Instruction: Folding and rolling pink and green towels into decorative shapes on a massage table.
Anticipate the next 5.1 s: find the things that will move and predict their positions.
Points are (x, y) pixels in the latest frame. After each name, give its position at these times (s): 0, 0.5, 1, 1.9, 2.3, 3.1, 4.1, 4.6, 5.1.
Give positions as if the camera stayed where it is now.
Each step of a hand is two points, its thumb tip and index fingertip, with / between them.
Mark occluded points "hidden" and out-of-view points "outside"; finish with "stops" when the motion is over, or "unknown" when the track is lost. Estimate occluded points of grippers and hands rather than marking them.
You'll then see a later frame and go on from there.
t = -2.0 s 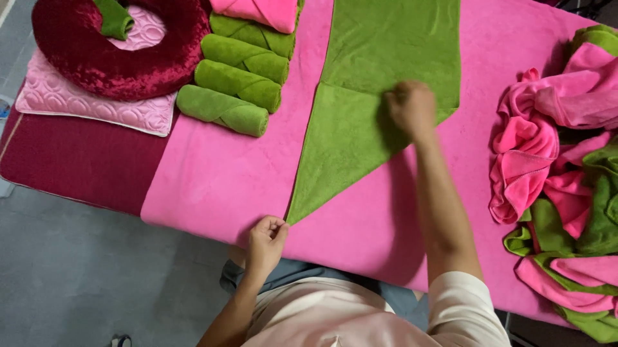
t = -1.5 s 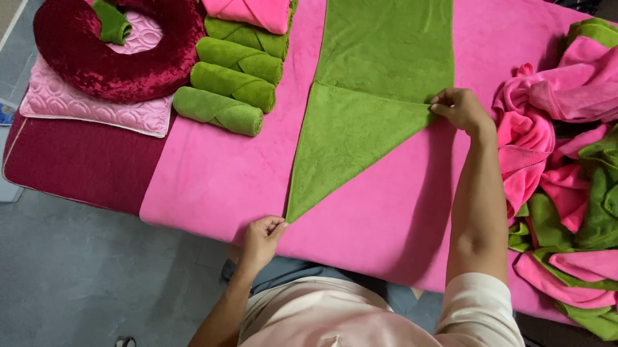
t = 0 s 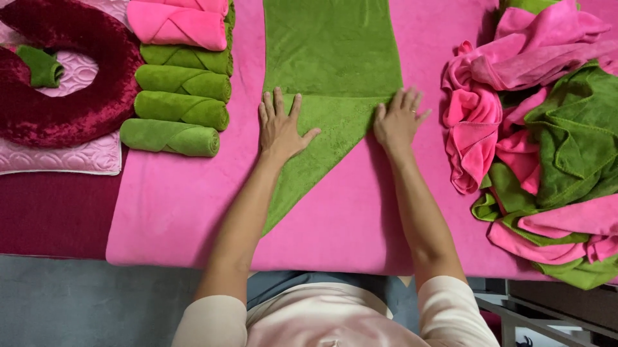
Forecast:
green towel: (324, 94) (324, 94) (324, 94) (324, 94) (324, 97) (322, 96) (321, 131) (308, 164) (314, 157)
left hand: (321, 131)/(297, 96) (327, 134)/(298, 94) (317, 198)/(301, 165) (310, 241)/(288, 204) (270, 236)/(267, 220) (259, 235)/(261, 229) (195, 263)/(195, 257) (169, 244)/(163, 242) (287, 188)/(253, 158)
right hand: (376, 106)/(397, 89) (372, 104)/(389, 86) (307, 128)/(322, 99) (350, 123)/(359, 100) (396, 111)/(394, 94) (394, 102)/(389, 94) (391, 171)/(385, 169) (379, 178)/(377, 177) (415, 92)/(420, 93)

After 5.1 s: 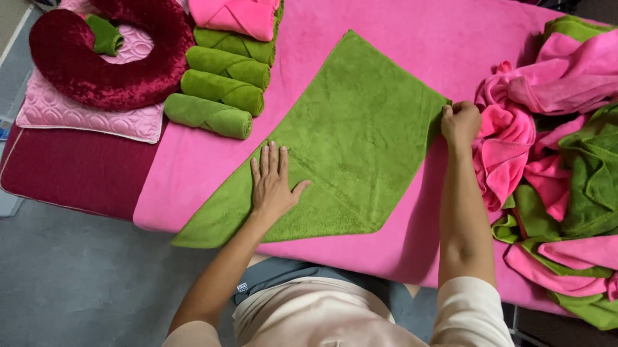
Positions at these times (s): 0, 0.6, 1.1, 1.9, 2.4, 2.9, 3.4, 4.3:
left hand: (310, 180)/(282, 148) (312, 179)/(276, 144) (314, 179)/(277, 143) (318, 189)/(279, 143) (303, 171)/(275, 142) (312, 182)/(275, 143) (320, 186)/(299, 152) (371, 235)/(371, 238)
right hand: (447, 105)/(452, 107) (340, 122)/(346, 109) (327, 71)/(337, 44) (414, 104)/(431, 85) (327, 233)/(332, 192) (360, 192)/(369, 161) (461, 109)/(467, 111) (464, 114)/(454, 103)

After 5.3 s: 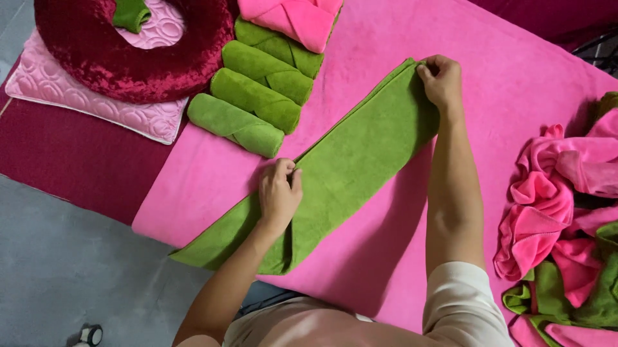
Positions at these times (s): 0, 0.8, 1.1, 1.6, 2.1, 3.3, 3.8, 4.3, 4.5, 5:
green towel: (328, 173) (331, 174) (332, 176) (332, 176) (332, 176) (332, 176) (336, 181) (337, 181) (336, 182) (337, 187)
left hand: (297, 171)/(294, 170) (299, 177)/(298, 165) (341, 207)/(322, 171) (352, 224)/(323, 168) (352, 230)/(323, 168) (323, 244)/(292, 215) (312, 269)/(300, 256) (305, 278)/(308, 270) (300, 282)/(303, 275) (302, 323)/(309, 284)
right hand: (418, 65)/(418, 66) (413, 60)/(419, 59) (367, 108)/(387, 83) (339, 154)/(356, 120) (409, 114)/(433, 94) (303, 206)/(296, 178) (297, 213)/(293, 177) stops

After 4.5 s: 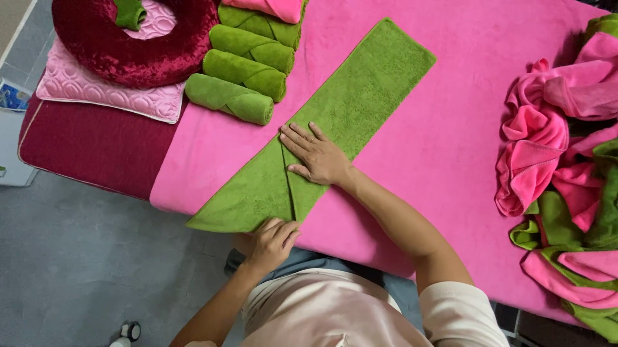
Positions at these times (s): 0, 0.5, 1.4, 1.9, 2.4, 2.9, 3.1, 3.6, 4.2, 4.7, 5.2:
green towel: (319, 133) (320, 137) (320, 137) (320, 137) (320, 137) (315, 140) (316, 139) (316, 136) (330, 153) (370, 236) (366, 180)
left hand: (299, 231)/(300, 223) (301, 261)/(305, 229) (308, 163)/(305, 135) (334, 180)/(297, 131) (336, 183)/(296, 132) (322, 209)/(326, 181) (298, 216)/(310, 194) (287, 214)/(298, 199) (266, 228)/(285, 208) (243, 242)/(258, 231) (285, 138)/(285, 130)
right hand: (286, 170)/(278, 135) (285, 171)/(279, 138) (286, 275)/(273, 245) (343, 160)/(349, 128) (420, 62)/(431, 50) (422, 55)/(432, 54) (425, 56)/(430, 56) (425, 70)/(416, 60) (453, 94)/(446, 87) (514, 264)/(511, 260) (484, 154)/(501, 141)

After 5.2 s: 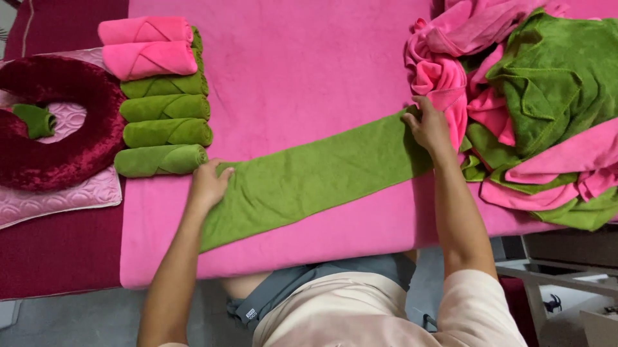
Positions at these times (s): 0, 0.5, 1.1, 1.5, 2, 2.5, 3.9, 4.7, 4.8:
green towel: (314, 178) (300, 183) (297, 185) (297, 185) (297, 185) (297, 185) (297, 182) (269, 194) (267, 196)
left hand: (232, 172)/(230, 164) (189, 244)/(187, 238) (239, 206)/(233, 193) (281, 204)/(255, 164) (285, 202)/(255, 161) (317, 196)/(280, 160) (386, 182)/(377, 142) (327, 144)/(320, 138) (324, 145)/(318, 138)
right hand: (407, 113)/(416, 97) (399, 134)/(409, 120) (300, 180)/(293, 167) (301, 187)/(302, 154) (393, 138)/(408, 115) (315, 177)/(316, 147) (411, 141)/(424, 139) (328, 183)/(323, 167) (330, 187)/(324, 171)

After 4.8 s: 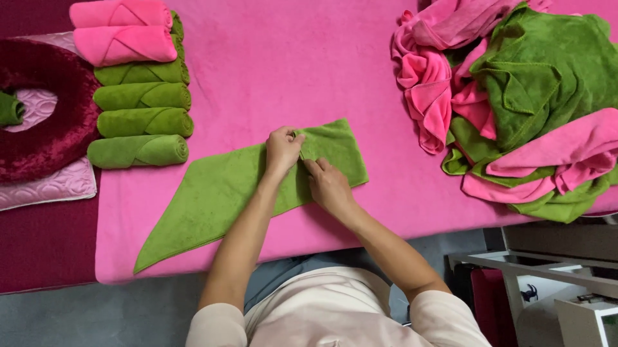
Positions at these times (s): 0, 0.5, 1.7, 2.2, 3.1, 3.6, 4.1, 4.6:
left hand: (306, 137)/(300, 130) (298, 139)/(295, 125) (322, 205)/(313, 145) (346, 147)/(333, 142) (338, 122)/(330, 112) (324, 127)/(331, 127) (330, 130)/(330, 135) (308, 141)/(309, 142)
right hand: (311, 180)/(304, 163) (314, 183)/(307, 173) (320, 163)/(331, 130) (350, 166)/(361, 161) (349, 172)/(353, 165) (339, 173)/(337, 172) (336, 175)/(343, 165) (323, 179)/(322, 175)

